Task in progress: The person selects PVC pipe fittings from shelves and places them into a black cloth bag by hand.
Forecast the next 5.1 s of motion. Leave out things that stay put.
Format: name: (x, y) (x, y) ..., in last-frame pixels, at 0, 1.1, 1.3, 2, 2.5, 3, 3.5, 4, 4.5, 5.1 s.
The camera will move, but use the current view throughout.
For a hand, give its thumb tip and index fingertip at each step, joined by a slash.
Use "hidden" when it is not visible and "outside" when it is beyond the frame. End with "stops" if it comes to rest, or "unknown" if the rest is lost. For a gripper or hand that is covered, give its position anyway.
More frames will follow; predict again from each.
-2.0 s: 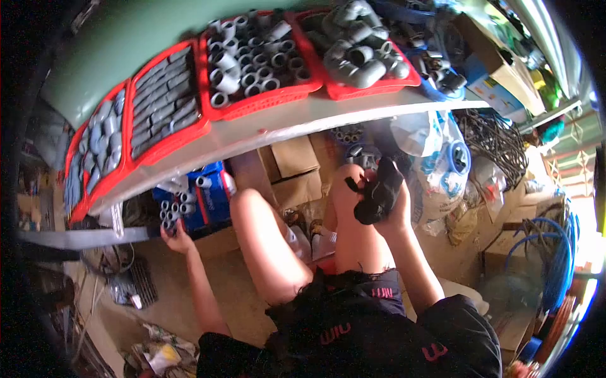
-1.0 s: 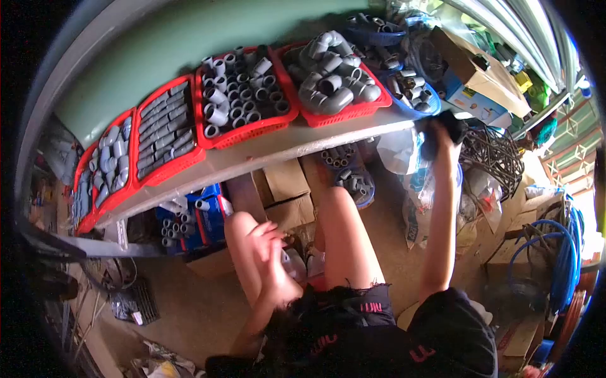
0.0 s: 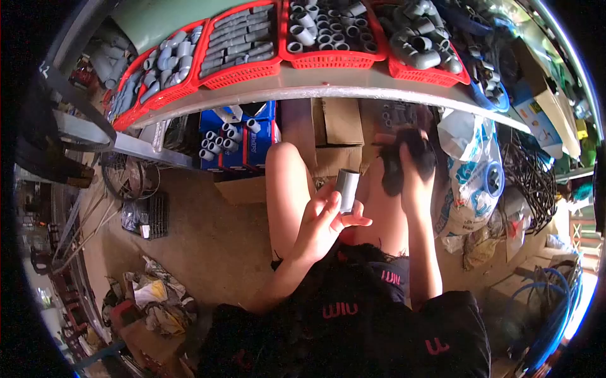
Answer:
black cloth: (407, 159) (363, 194) (388, 208) (337, 229) (386, 200) (367, 196) (342, 221) (334, 244) (364, 201) (394, 214)
gray PVC coupling: (347, 191) (345, 207) (345, 210) (341, 206) (339, 204) hidden hidden hidden (314, 213) (249, 141)
left hand: (337, 194)/(355, 184) (350, 204)/(348, 184) (338, 202)/(350, 203) (318, 196)/(333, 181) (347, 207)/(343, 189) (344, 211)/(343, 196) (331, 202)/(347, 198) (338, 212)/(339, 204) (327, 206)/(328, 204) (257, 143)/(247, 136)
right hand: (394, 148)/(394, 134) (360, 189)/(359, 173) (380, 194)/(383, 171) (336, 224)/(338, 194) (378, 189)/(381, 169) (361, 208)/(365, 177) (342, 229)/(342, 196) (330, 238)/(326, 217) (365, 205)/(361, 176) (387, 225)/(392, 195)

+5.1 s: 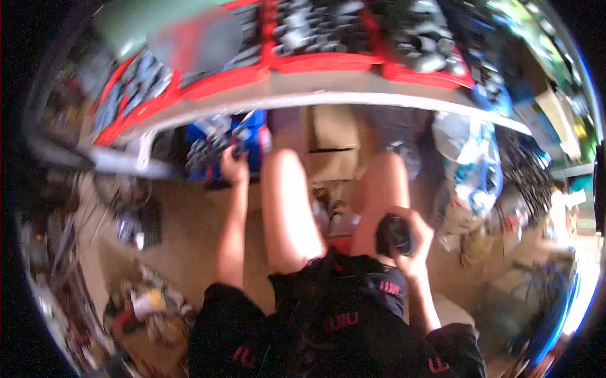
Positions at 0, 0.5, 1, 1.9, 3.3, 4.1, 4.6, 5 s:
black cloth: (394, 236) (498, 110) (514, 96) (347, 257) (346, 260) (368, 225) (350, 262) (391, 228)
gray PVC coupling: hidden hidden hidden hidden hidden (347, 270) (330, 257) (317, 246)
left hand: (246, 152)/(235, 146) (278, 183)/(257, 167) (295, 205)/(276, 180) (301, 221)/(344, 218) (317, 244)/(346, 235) (336, 257)/(349, 246) (339, 232)/(343, 223) (318, 226)/(322, 222)
right hand: (386, 248)/(391, 215) (490, 106)/(502, 100) (505, 94)/(513, 89) (339, 260)/(343, 239) (337, 258)/(340, 233) (358, 228)/(363, 206) (339, 266)/(340, 235) (401, 208)/(389, 192)

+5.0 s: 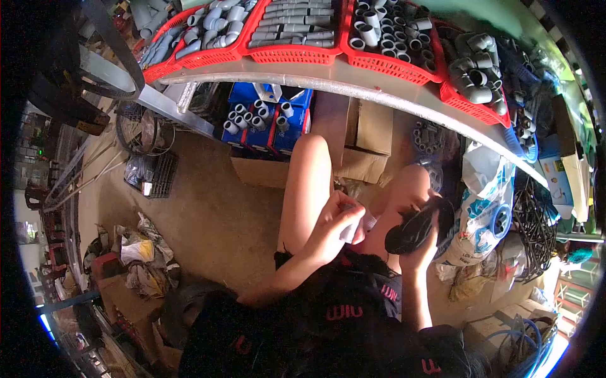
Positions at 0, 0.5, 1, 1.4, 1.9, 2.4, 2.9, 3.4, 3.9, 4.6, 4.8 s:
black cloth: (419, 229) (403, 213) (425, 235) (443, 232) (540, 143) (477, 181) (445, 240) (454, 210) (398, 228) (401, 223) (445, 231)
gray PVC coupling: (351, 227) (369, 255) (279, 135) stops
gray PVC coupling: hidden hidden hidden hidden hidden hidden (394, 216) (378, 236) (375, 234) (372, 232) (357, 220)
left hand: (357, 208)/(359, 206) (366, 220)/(383, 224) (287, 137)/(277, 131) (292, 139)/(283, 130) (276, 146)/(267, 141) (304, 164)/(313, 168) (370, 196)/(401, 200) (379, 241)/(381, 234) (377, 223)/(384, 221) (386, 234)/(383, 224) (372, 218)/(371, 219)
right hand: (432, 212)/(424, 196) (397, 222)/(406, 192) (425, 225)/(430, 213) (444, 221)/(451, 216) (534, 132)/(548, 139) (476, 178)/(488, 172) (429, 230)/(452, 211) (451, 196)/(458, 191) (395, 234)/(408, 207) (400, 227)/(411, 206) (449, 216)/(449, 205)

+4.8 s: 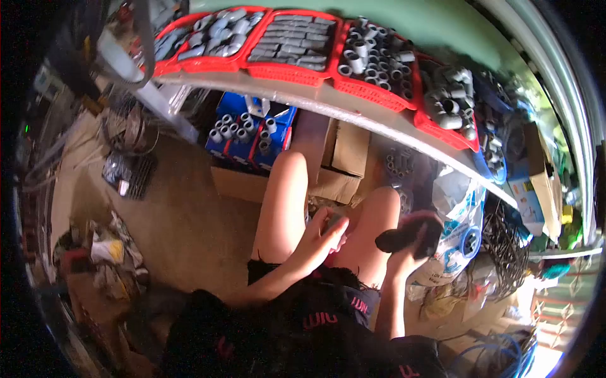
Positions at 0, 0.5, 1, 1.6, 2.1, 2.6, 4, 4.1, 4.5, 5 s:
black cloth: (413, 236) (361, 228) (332, 250) (391, 225) (410, 222) (461, 239) (367, 243) (393, 228) (352, 253) (360, 265)
gray PVC coupling: (332, 225) hidden hidden (348, 220) (305, 213) (229, 145) (236, 140) stops
left hand: (346, 223)/(345, 226) (340, 225)/(348, 229) (319, 210)/(337, 221) (342, 198)/(362, 208) (292, 180)/(313, 199) (239, 144)/(228, 137) (342, 223)/(363, 230) (352, 244)/(366, 243) (333, 230)/(348, 234) (341, 225)/(353, 234)
right hand: (416, 223)/(417, 214) (366, 230)/(371, 206) (326, 241)/(327, 223) (387, 212)/(395, 197) (408, 216)/(415, 202) (462, 224)/(468, 228) (365, 244)/(382, 225) (382, 235)/(402, 220) (345, 257)/(362, 236) (357, 257)/(376, 241)

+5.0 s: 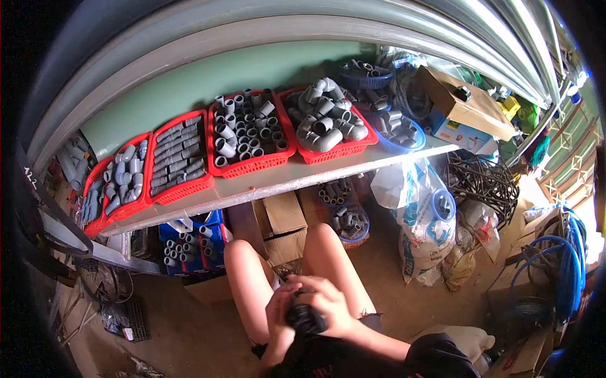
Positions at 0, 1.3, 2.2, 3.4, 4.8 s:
black cloth: (305, 318) (296, 308) (317, 281) (436, 142) (299, 300)
left hand: (279, 293)/(294, 293) (278, 282)/(292, 287) (203, 261)/(201, 258) (207, 279)/(200, 272) (293, 288)/(302, 284)
right hand: (301, 311)/(304, 293) (289, 308)/(289, 284) (312, 269)/(315, 265) (425, 130)/(433, 130) (293, 302)/(300, 281)

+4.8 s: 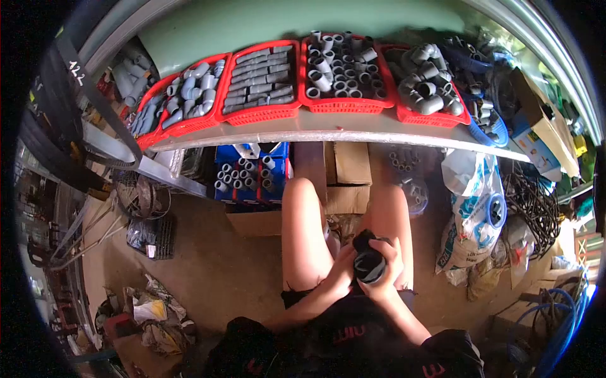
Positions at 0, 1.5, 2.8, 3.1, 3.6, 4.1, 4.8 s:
black cloth: (368, 258) (374, 255) (365, 246) (379, 210) (383, 245) (370, 244) (355, 240)
gray PVC coupling: hidden hidden hidden (348, 270) (218, 199) (225, 189) (224, 183)
left hand: (360, 243)/(369, 242) (363, 250)/(366, 235) (354, 244)/(351, 237) (341, 252)/(345, 246) (224, 198)/(214, 196) (232, 189)/(212, 182) (230, 182)/(210, 177)
right hand: (359, 259)/(378, 238) (371, 252)/(391, 232) (353, 247)/(367, 226) (374, 203)/(392, 185) (380, 237)/(388, 223) (368, 245)/(371, 229) (355, 247)/(353, 223)

